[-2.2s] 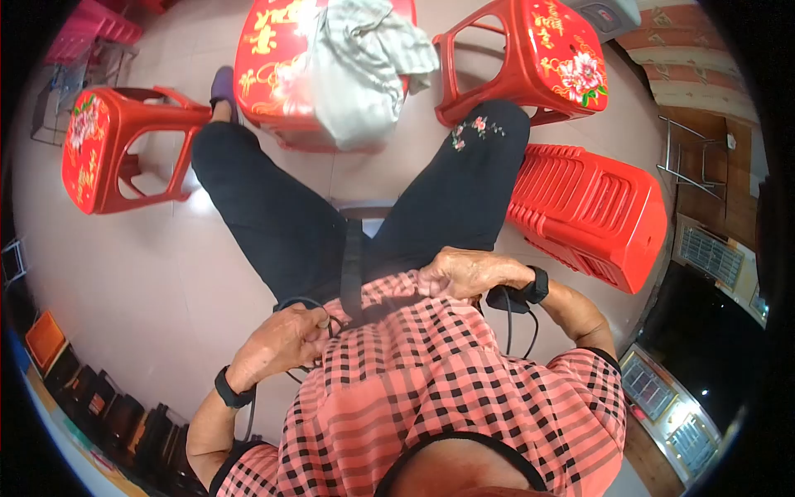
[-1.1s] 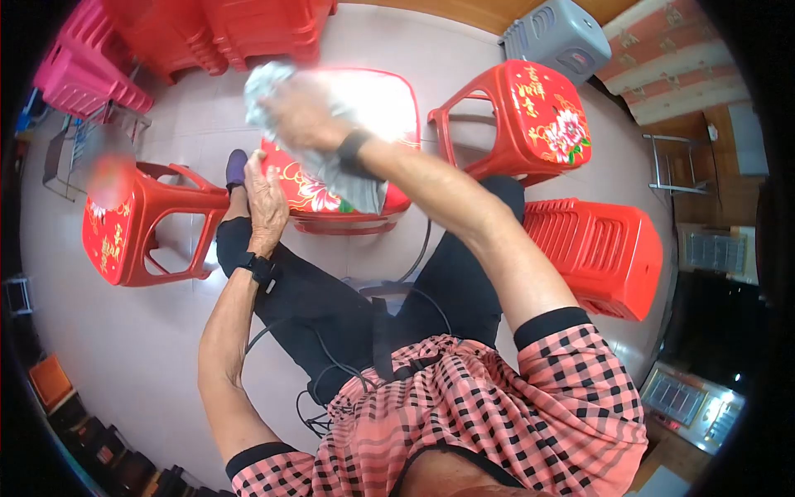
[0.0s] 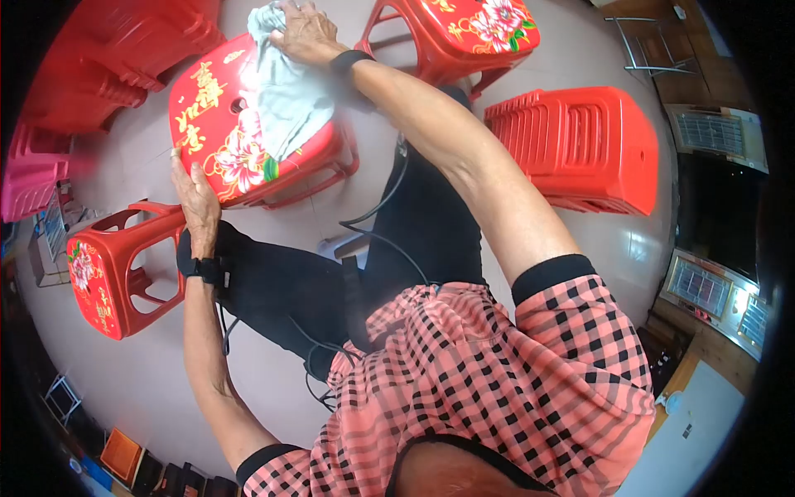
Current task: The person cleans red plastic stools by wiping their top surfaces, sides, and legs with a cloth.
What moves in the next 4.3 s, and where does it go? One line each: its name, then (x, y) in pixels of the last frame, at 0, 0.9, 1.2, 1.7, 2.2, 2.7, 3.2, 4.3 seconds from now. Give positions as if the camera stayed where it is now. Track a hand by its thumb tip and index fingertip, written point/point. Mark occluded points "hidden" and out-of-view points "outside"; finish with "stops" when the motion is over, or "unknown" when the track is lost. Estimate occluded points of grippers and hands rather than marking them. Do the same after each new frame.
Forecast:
pale gray-green cloth: (288, 87) (340, 163) (349, 98) (226, 64) (256, 141) (305, 143) (279, 185) (279, 185)
red plastic stool with flower print: (258, 124) (251, 120) (251, 120) (252, 129) (265, 135) (275, 174) stops
left hand: (194, 165)/(177, 149) (193, 164)/(177, 149) (192, 167)/(174, 150) (185, 168)/(172, 156) (191, 173)/(187, 162) (200, 248)/(199, 232) (343, 387)/(340, 386) (365, 415)/(362, 413)
right hand: (270, 38)/(282, 8) (343, 162)/(354, 131) (352, 99)/(362, 68) (184, 107)/(181, 79) (243, 182)/(216, 174) (326, 126)/(300, 103) (402, 320)/(388, 311) (388, 347)/(373, 327)

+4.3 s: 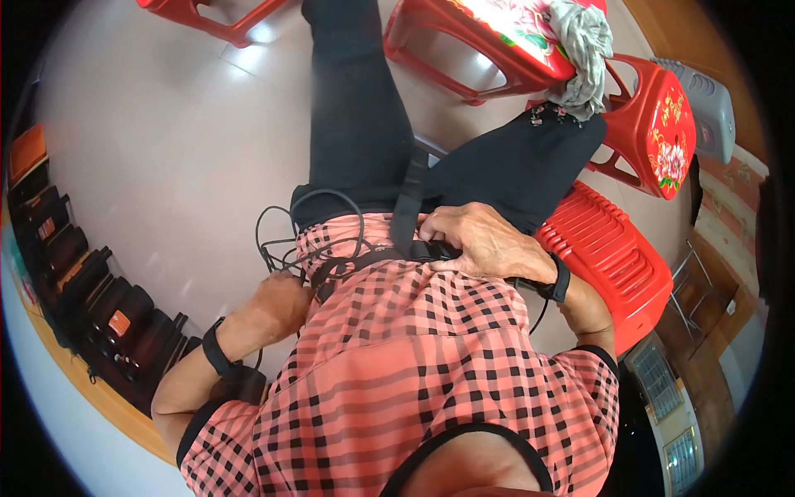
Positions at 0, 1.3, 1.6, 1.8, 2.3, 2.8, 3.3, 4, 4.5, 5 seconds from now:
pale gray-green cloth: (581, 56) (581, 56) (620, 62) (604, 32) outside outside (646, 6) (663, 82) (527, 93) (481, 114)
red plastic stool with flower print: (497, 43) (497, 43) (497, 43) outside outside outside (562, 9) (556, 10) (573, 16) (575, 19)

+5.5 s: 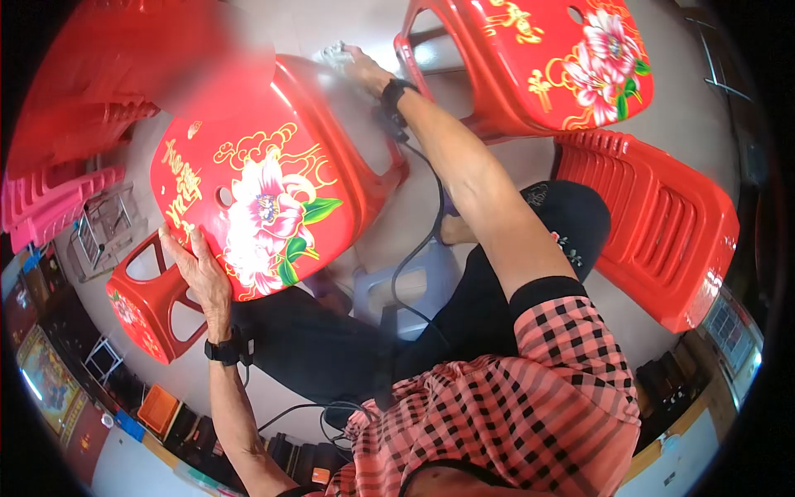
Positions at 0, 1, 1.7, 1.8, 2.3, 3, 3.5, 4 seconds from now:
pale gray-green cloth: (335, 58) (398, 169) (170, 199) (180, 240) (379, 219) (263, 282) (147, 155) (171, 199)
red plastic stool with flower print: (267, 176) (247, 213) (250, 219) (250, 219) (250, 219) (249, 178) (236, 181) (244, 179)
left hand: (193, 227)/(165, 221) (196, 225)/(165, 218) (170, 234)/(172, 220) (145, 265)/(146, 251) (218, 297)/(213, 275) (255, 292)/(241, 260) (156, 168)/(160, 155) (193, 215)/(187, 199)
right hand: (340, 61)/(345, 48) (389, 142)/(402, 125) (179, 244)/(155, 237) (205, 286)/(203, 282) (389, 243)/(371, 245) (250, 181)/(228, 157) (245, 181)/(222, 158) (248, 181)/(228, 155)

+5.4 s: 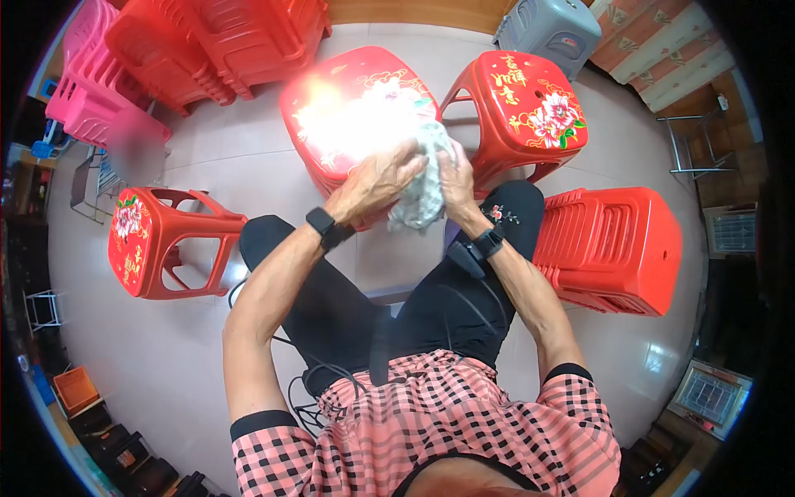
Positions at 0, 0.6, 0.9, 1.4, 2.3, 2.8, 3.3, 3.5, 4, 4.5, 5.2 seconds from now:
pale gray-green cloth: (422, 180) (420, 185) (421, 184) (423, 189) (474, 188) (572, 156) (556, 151) (500, 158) (460, 240) (499, 139) (495, 98)
red plastic stool with flower print: (358, 130) (356, 126) (357, 126) (289, 146) (252, 164) stops
red plastic stool with flower print: (515, 114) (515, 114) (515, 114) (515, 114) (515, 114) (515, 114) (498, 119) (462, 116) (428, 143) (423, 148) (437, 148)
left hand: (415, 165)/(415, 151) (383, 109)/(365, 82) (377, 126)/(365, 93) (282, 125)/(264, 108) (292, 145)/(280, 124) (477, 85)/(459, 95) (473, 102)/(477, 117) (430, 111)/(438, 127) (393, 151)/(398, 157) (367, 144)/(359, 143) (371, 144)/(381, 154)
right hand: (440, 148)/(438, 136) (442, 149)/(430, 148) (438, 150)/(431, 148) (438, 156)/(438, 158) (501, 162)/(502, 163) (596, 136)/(604, 147) (571, 142)/(576, 153) (499, 154)/(522, 159) (489, 205)/(498, 210) (478, 140)/(492, 120) (491, 106)/(501, 91)

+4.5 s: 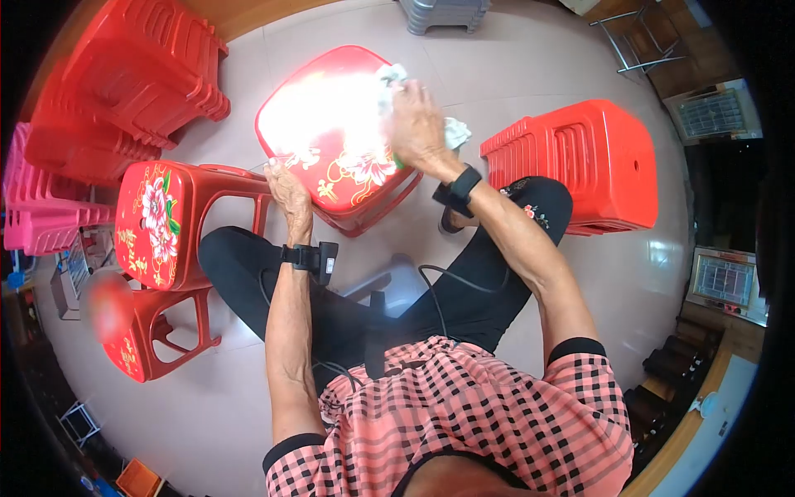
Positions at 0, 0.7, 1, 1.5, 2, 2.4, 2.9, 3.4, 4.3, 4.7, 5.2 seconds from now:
pale gray-green cloth: (410, 106) (395, 60) (351, 54) (343, 139) (433, 78) (421, 157) (411, 182) (422, 152) (431, 154) (373, 203) (442, 141)
red plastic stool with flower print: (342, 137) (350, 135) (346, 142) (354, 135) (356, 127) (360, 126) (374, 119) (366, 121) stops
left hand: (276, 162)/(272, 161) (277, 163)/(295, 165) (281, 167)/(296, 166) (284, 172)/(278, 167) (330, 149)/(303, 127) (380, 133)/(363, 102) (387, 125)/(366, 97) stops
right hand: (386, 116)/(395, 88) (392, 71)/(399, 50) (307, 65)/(314, 41) (341, 195)/(318, 159) (434, 97)/(437, 89) (429, 145)/(428, 145) (417, 164)/(424, 162) (425, 148)/(425, 154) (417, 155)/(423, 159) (363, 205)/(372, 207) (434, 140)/(436, 144)

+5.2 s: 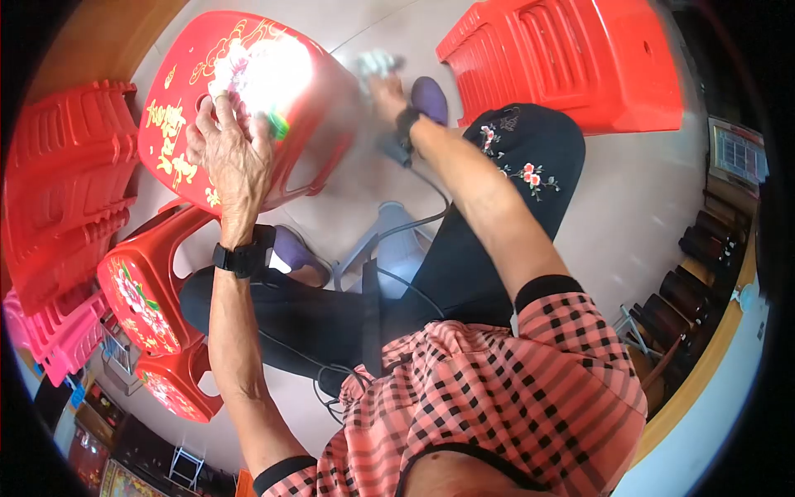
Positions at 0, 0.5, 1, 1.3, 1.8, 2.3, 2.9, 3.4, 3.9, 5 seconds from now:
pale gray-green cloth: (376, 68) (328, 27) (309, 205) (374, 162) (376, 100) (386, 133) (284, 243) (359, 116) (348, 123) (282, 45)
red plastic stool with flower print: (246, 114) (243, 117) (251, 147) (246, 152) (252, 142) (247, 137) (241, 143) (245, 146) (259, 173) (272, 146)
left hand: (258, 115)/(225, 90) (257, 124)/(229, 93) (268, 130)/(235, 95) (265, 177)/(238, 140) (262, 196)/(233, 157) (261, 194)/(233, 155) (245, 189)/(226, 156) (247, 191)/(231, 157) (241, 178)/(231, 143) (290, 211)/(258, 178)
right hand: (365, 72)/(372, 73) (322, 46)/(332, 46) (306, 209)/(316, 218) (375, 149)/(378, 136) (363, 106)/(369, 106) (370, 134)/(381, 136) (289, 212)/(282, 218) (366, 89)/(362, 94) (347, 136)/(358, 125) (292, 64)/(289, 55)

